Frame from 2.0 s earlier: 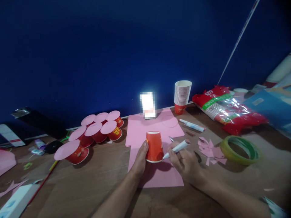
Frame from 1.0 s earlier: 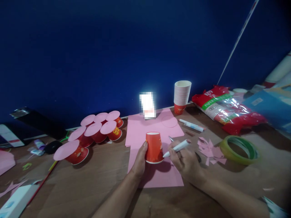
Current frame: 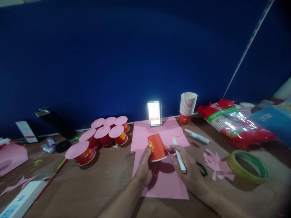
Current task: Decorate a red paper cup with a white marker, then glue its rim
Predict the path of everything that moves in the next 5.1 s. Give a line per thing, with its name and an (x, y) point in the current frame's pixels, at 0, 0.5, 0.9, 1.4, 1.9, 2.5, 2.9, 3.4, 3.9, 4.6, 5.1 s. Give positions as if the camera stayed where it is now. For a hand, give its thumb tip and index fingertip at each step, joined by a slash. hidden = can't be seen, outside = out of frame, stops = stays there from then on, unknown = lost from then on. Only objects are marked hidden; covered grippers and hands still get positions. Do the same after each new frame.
red paper cup: (157, 148) (159, 150) (160, 148) (159, 151) (158, 153) (158, 152) (158, 153) (158, 154) (158, 154) (158, 153) (161, 153)
white marker: (179, 156) (179, 155) (176, 152) (174, 153) (173, 155) (173, 155) (172, 156) (173, 157) (173, 156) (172, 154) (173, 152)
left hand: (152, 147)/(156, 143) (158, 151)/(156, 143) (164, 155)/(155, 142) (166, 158)/(156, 142) (164, 157)/(157, 143) (163, 158)/(157, 144) (163, 158)/(155, 144) (164, 159)/(155, 145) (165, 160)/(156, 146) (162, 158)/(154, 144) (164, 160)/(154, 143)
right hand: (174, 156)/(170, 149) (172, 156)/(171, 146) (171, 155)/(169, 144) (170, 157)/(167, 146) (169, 158)/(166, 147) (169, 158)/(166, 148) (169, 158)/(166, 148) (171, 161)/(167, 149) unknown

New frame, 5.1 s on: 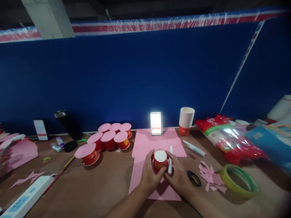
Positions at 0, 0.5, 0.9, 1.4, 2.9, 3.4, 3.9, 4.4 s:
red paper cup: (160, 161) (163, 159) (157, 158) (154, 156) (158, 159) stops
white marker: (170, 160) (173, 159) (175, 159) (177, 165) (177, 172) stops
left hand: (163, 167)/(154, 151) (163, 168)/(156, 151) (153, 156)/(155, 151) (149, 154)/(156, 154) (153, 153)/(163, 156) (153, 154)/(162, 155) stops
right hand: (165, 168)/(166, 152) (164, 168)/(169, 151) (165, 173)/(173, 150) (167, 182)/(175, 154) (173, 173)/(170, 170) (173, 172)/(169, 169) (173, 172)/(169, 170) (173, 172)/(170, 173)

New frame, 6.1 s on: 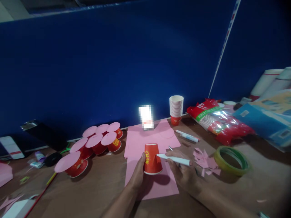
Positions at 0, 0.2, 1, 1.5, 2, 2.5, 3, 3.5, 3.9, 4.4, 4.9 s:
white marker: (174, 159) (174, 158) (175, 159) (175, 159) (175, 157) (176, 158) (172, 167) (170, 169) (169, 168) (169, 167) (169, 165)
right hand: (171, 158)/(166, 159) (171, 158)/(166, 159) (170, 158)/(167, 161) (170, 159)/(166, 158) (172, 157)/(166, 158) (171, 159)/(166, 156) (168, 165)/(164, 163) (166, 168)/(159, 163) (165, 167)/(158, 163) (165, 167)/(157, 162) (167, 165)/(159, 161)

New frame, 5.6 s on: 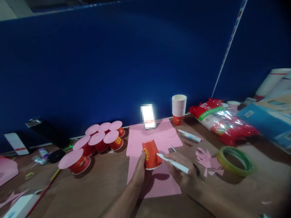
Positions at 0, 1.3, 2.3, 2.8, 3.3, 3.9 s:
right hand: (173, 162)/(165, 158) (172, 162)/(164, 157) (171, 165)/(165, 163) (169, 167)/(161, 163) stops

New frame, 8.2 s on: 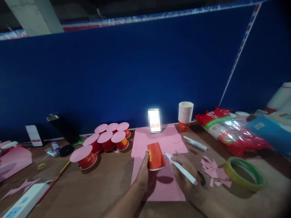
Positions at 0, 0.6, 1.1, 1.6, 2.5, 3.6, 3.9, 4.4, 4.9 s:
white marker: (181, 168) (172, 163) (171, 165) (170, 167) (170, 168) (169, 166) stops
right hand: (175, 165)/(172, 161) (169, 163)/(165, 156) (170, 165)/(162, 155) (169, 167)/(162, 155) (169, 172)/(162, 156) (172, 175)/(162, 156) (173, 176)/(162, 156) (172, 175)/(161, 155) (172, 173)/(163, 155)

